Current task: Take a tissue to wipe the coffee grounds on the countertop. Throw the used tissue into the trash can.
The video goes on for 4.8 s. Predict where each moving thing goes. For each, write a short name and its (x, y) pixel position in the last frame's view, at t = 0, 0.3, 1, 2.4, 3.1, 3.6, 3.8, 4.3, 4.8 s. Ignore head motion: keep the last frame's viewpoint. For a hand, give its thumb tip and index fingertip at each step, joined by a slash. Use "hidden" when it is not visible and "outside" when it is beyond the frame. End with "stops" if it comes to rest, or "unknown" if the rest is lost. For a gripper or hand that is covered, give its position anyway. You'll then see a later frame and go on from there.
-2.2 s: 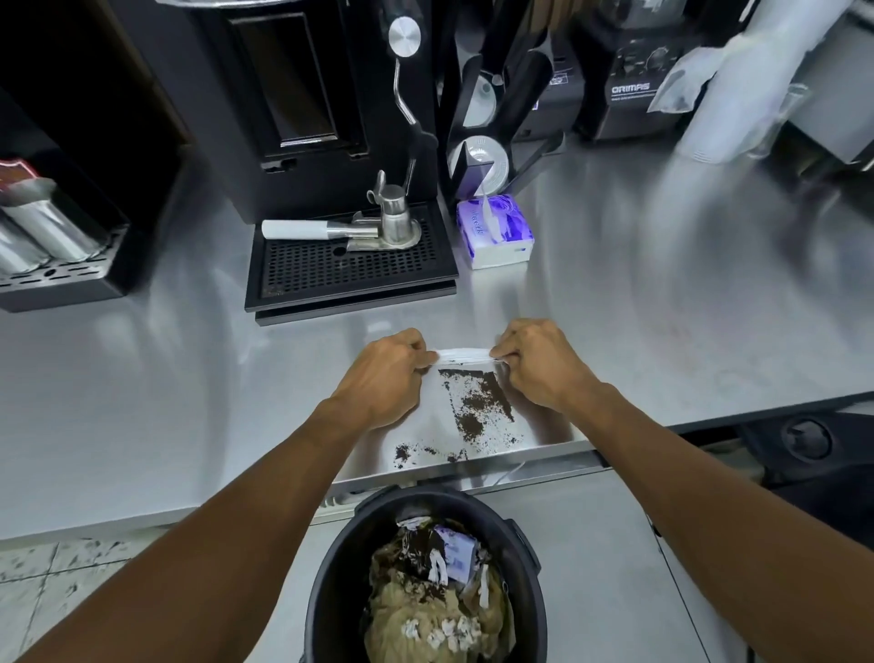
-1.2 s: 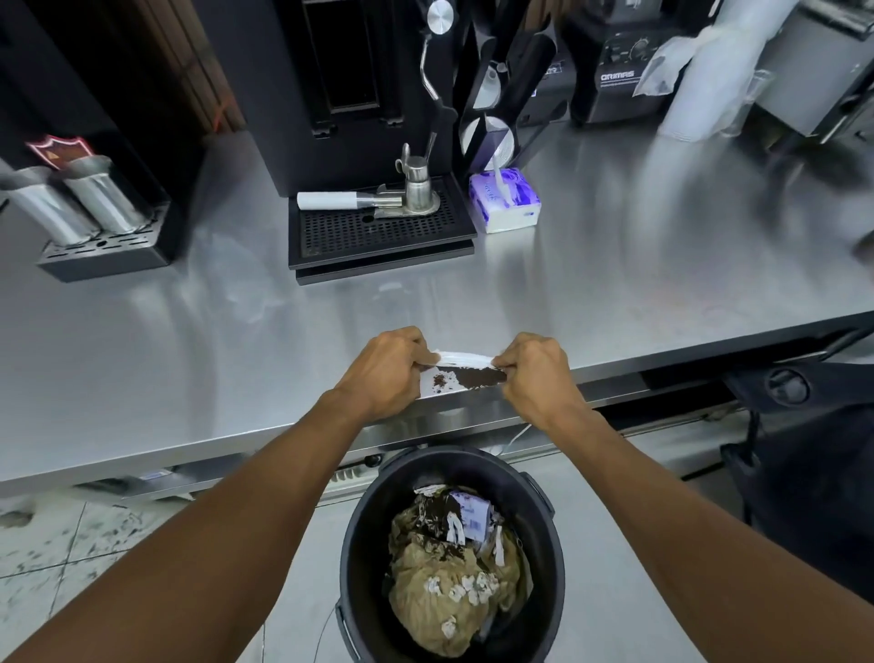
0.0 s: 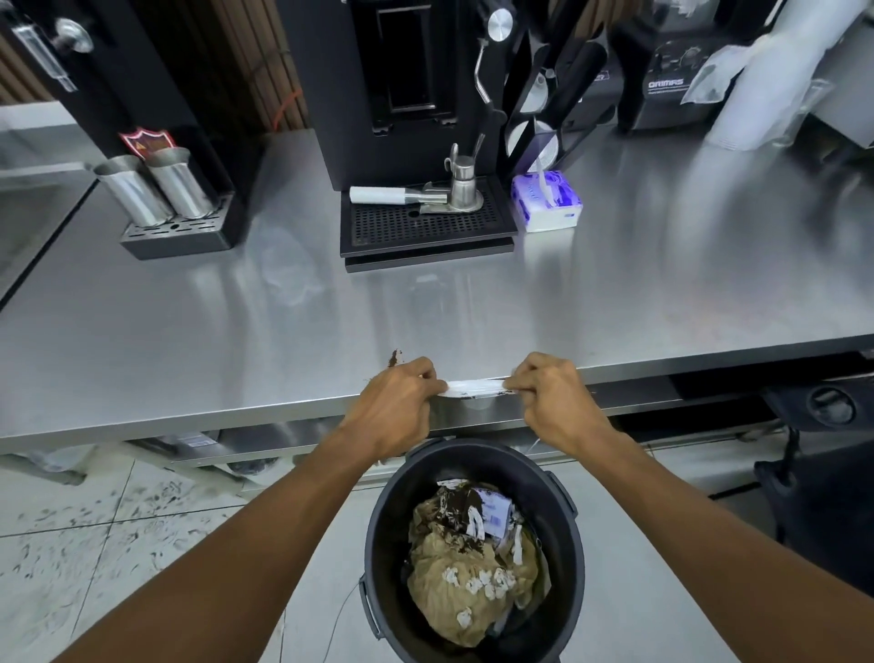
white folded tissue: (475, 388) (429, 354) (388, 344) (476, 368) (450, 426) (480, 334) (481, 326) (481, 362) (509, 338)
left hand: (418, 396)/(445, 389) (373, 360)/(399, 348) (354, 356)/(367, 365) (423, 389)/(436, 350) (463, 440)/(471, 430) (463, 333)/(471, 328) (459, 323)/(469, 329) (456, 365)/(473, 366) (489, 334)/(502, 336)
right hand: (529, 387)/(509, 385) (478, 357)/(461, 353) (427, 339)/(410, 333) (519, 359)/(505, 351) (469, 442)/(453, 431) (492, 333)/(487, 321) (498, 327)/(486, 318) (504, 363)/(492, 373) (526, 343)/(516, 336)

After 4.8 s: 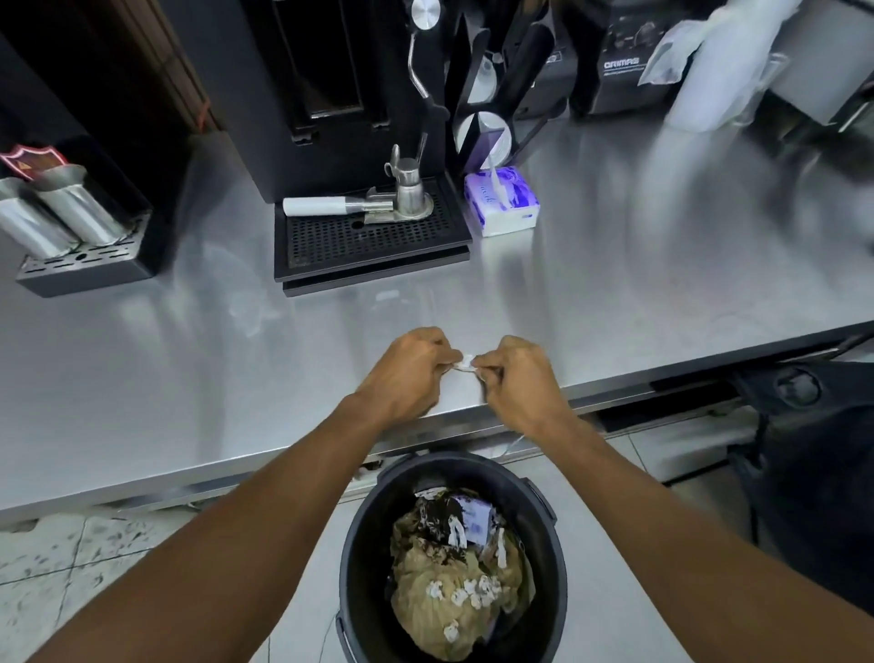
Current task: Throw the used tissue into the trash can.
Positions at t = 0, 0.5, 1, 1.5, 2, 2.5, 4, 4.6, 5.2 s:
white folded tissue: (466, 362) (572, 340) (489, 383) (504, 320) (495, 274) (475, 270) (231, 264) (237, 280) (334, 336)
left hand: (443, 360)/(459, 359) (532, 343)/(552, 346) (463, 374)/(485, 378) (476, 320)/(491, 321) (471, 288)/(480, 280) (449, 280)/(451, 286) (204, 276)/(219, 275) (238, 308)/(248, 319) (318, 347)/(331, 340)
right hand: (484, 366)/(474, 359) (594, 355)/(584, 344) (503, 401)/(498, 403) (523, 329)/(511, 320) (512, 290)/(509, 289) (483, 291)/(477, 297) (255, 257)/(234, 258) (256, 289)/(258, 291) (366, 332)/(359, 346)

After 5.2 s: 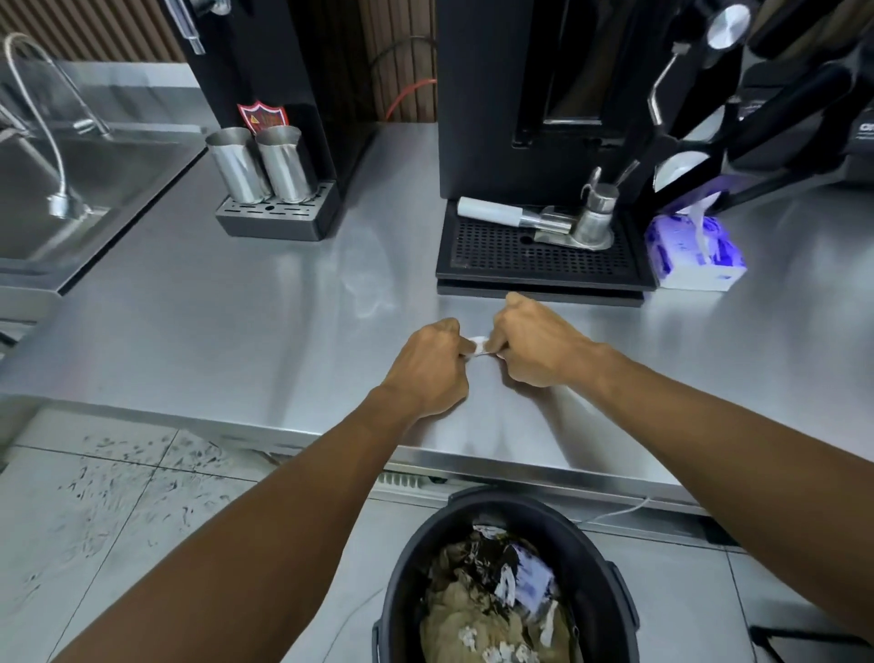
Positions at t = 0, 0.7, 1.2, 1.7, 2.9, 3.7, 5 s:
white folded tissue: (478, 346) (576, 451) (601, 403) (584, 411) (689, 430) (616, 422) (472, 336)
left hand: (462, 352)/(473, 349) (555, 461)/(566, 455) (571, 399)/(587, 397) (563, 415)/(576, 414) (670, 413)/(684, 416) (590, 410)/(610, 415) (447, 339)/(457, 337)
right hand: (511, 352)/(500, 363) (607, 452)/(578, 453) (627, 402)/(609, 402) (611, 411)/(589, 407) (713, 445)/(692, 430) (635, 451)/(621, 442) (490, 343)/(477, 334)

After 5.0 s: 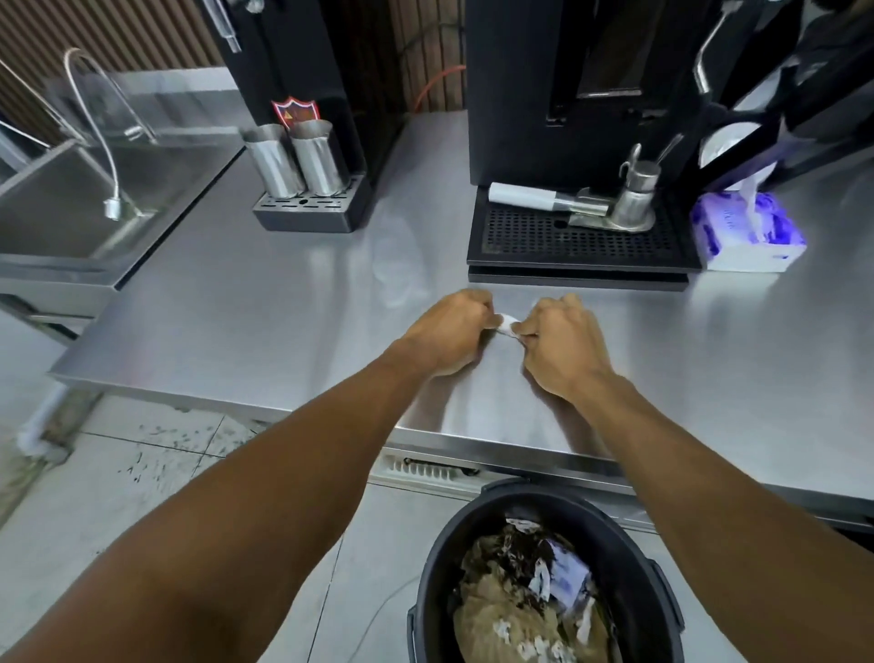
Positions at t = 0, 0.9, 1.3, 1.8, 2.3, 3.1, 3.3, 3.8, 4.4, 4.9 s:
white folded tissue: (508, 325) (543, 435) (416, 392) (608, 446) (554, 389) (445, 250) (444, 269) (489, 288) (582, 313) (612, 387)
left hand: (482, 328)/(492, 326) (516, 453)/(525, 449) (398, 406)/(406, 410) (583, 469)/(585, 466) (523, 400)/(539, 399) (430, 255)/(447, 259) (436, 282)/(440, 291) (489, 299)/(491, 301) (560, 321)/(569, 321) (591, 391)/(600, 383)
right hand: (526, 333)/(513, 323) (567, 433)/(547, 437) (437, 384)/(421, 386) (640, 447)/(614, 452) (585, 391)/(565, 390) (451, 233)/(451, 227) (444, 251)/(448, 245) (503, 299)/(518, 309) (624, 325)/(598, 329) (663, 394)/(620, 395)

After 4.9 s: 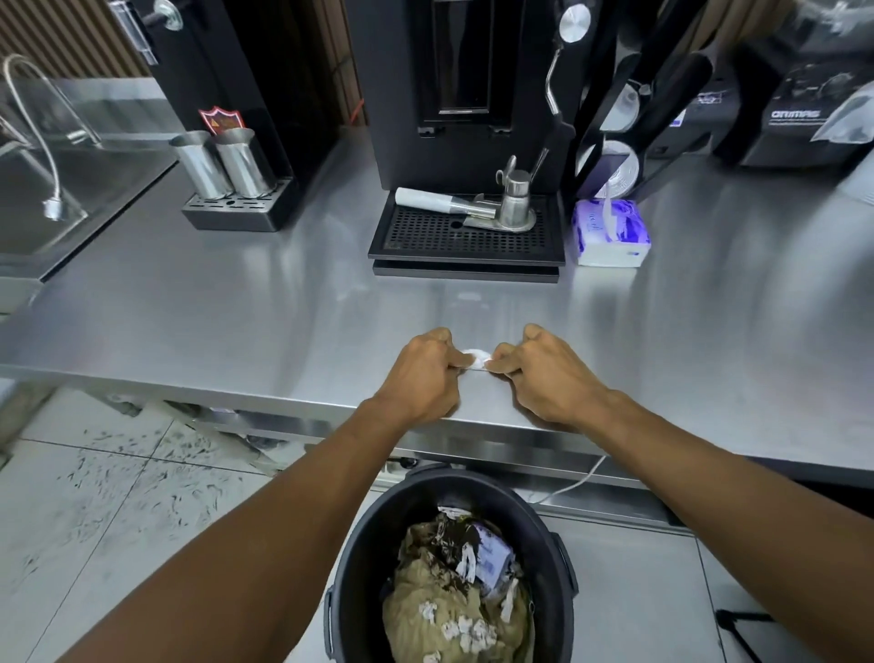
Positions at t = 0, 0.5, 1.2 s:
white folded tissue: (478, 360) (472, 418) (470, 557)
left hand: (459, 363)/(470, 357) (444, 420)/(465, 413) (437, 520)/(456, 517)
right hand: (517, 364)/(486, 367) (506, 421)/(479, 419) (508, 514)/(490, 508)

